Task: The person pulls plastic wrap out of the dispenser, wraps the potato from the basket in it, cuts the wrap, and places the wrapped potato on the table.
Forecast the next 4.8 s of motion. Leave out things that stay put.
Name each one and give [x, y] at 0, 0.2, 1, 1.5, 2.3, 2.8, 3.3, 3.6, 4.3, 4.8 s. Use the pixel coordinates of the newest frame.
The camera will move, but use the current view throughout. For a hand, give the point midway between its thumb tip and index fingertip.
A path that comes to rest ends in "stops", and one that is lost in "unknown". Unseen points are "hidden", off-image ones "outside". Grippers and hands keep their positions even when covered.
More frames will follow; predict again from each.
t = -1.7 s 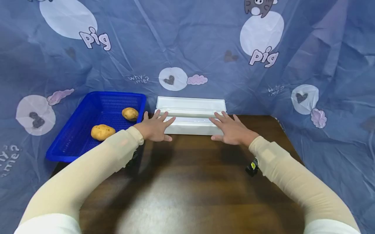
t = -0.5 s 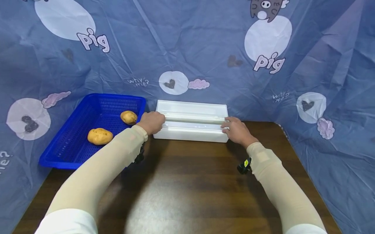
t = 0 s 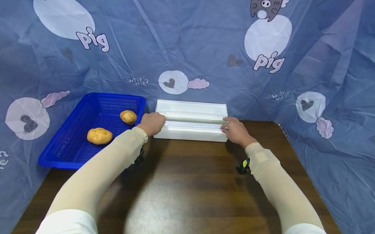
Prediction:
left hand: [159, 125] [159, 124] [160, 122] [159, 121] [158, 118] [158, 119] [158, 118] [158, 117] stops
right hand: [219, 129] [219, 129] [219, 124] [219, 124] [220, 121] [221, 120] [221, 119] [222, 118] stops

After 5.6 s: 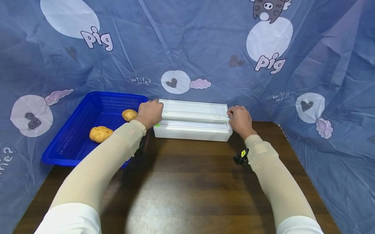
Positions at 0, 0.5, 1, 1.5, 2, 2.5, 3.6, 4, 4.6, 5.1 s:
clear plastic wrap: [195, 115] [195, 114] [196, 113] [196, 113] [195, 112] [196, 111] [196, 110] stops
left hand: [159, 113] [159, 112] [159, 110] [160, 108] [159, 107] [159, 105] [159, 102] [159, 100] stops
right hand: [224, 114] [225, 112] [226, 112] [227, 111] [227, 110] [228, 109] [230, 105] [231, 104] [232, 103] [232, 101]

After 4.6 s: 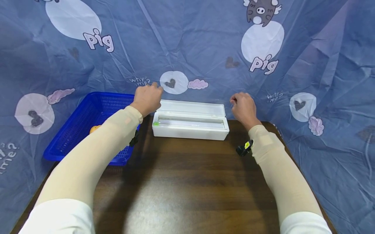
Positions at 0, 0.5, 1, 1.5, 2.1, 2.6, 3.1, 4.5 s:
left hand: [158, 98] [158, 97] [158, 95] [157, 95] [157, 94] [156, 95] [155, 94] [153, 93]
right hand: [228, 102] [229, 101] [229, 99] [230, 99] [231, 97] [232, 96] [232, 95] [235, 93]

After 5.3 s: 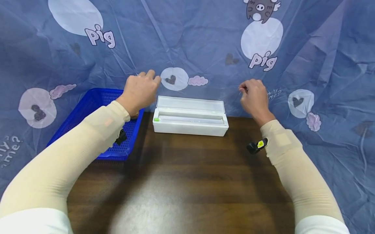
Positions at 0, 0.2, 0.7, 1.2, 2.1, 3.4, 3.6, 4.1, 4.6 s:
clear plastic wrap: [196, 99] [196, 99] [196, 98] [196, 98] [196, 98] [197, 99] [197, 106] [195, 133] [194, 149]
left hand: [154, 88] [154, 88] [154, 88] [153, 87] [150, 85] [147, 85] [145, 95] [144, 133] [144, 166]
right hand: [237, 89] [237, 89] [239, 88] [240, 88] [241, 86] [246, 89] [247, 99] [247, 143] [240, 170]

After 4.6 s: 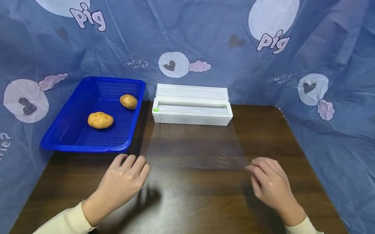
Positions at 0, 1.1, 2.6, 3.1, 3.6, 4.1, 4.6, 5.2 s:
left hand: [142, 164] [157, 178] [154, 182] [153, 182] [158, 178] [157, 181] stops
right hand: [245, 166] [230, 175] [230, 181] [230, 181] [230, 182] [230, 183] [232, 181] [229, 177]

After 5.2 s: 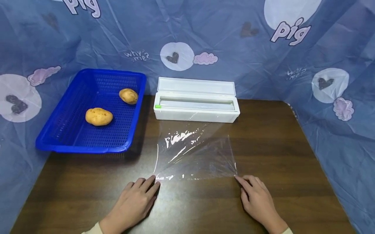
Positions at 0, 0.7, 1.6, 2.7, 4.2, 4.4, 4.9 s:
left hand: [158, 184] [157, 184] [157, 185] [157, 183] [97, 112] [99, 113] [100, 120]
right hand: [235, 179] [237, 181] [238, 186] [239, 181] [222, 120] [228, 113] [232, 116]

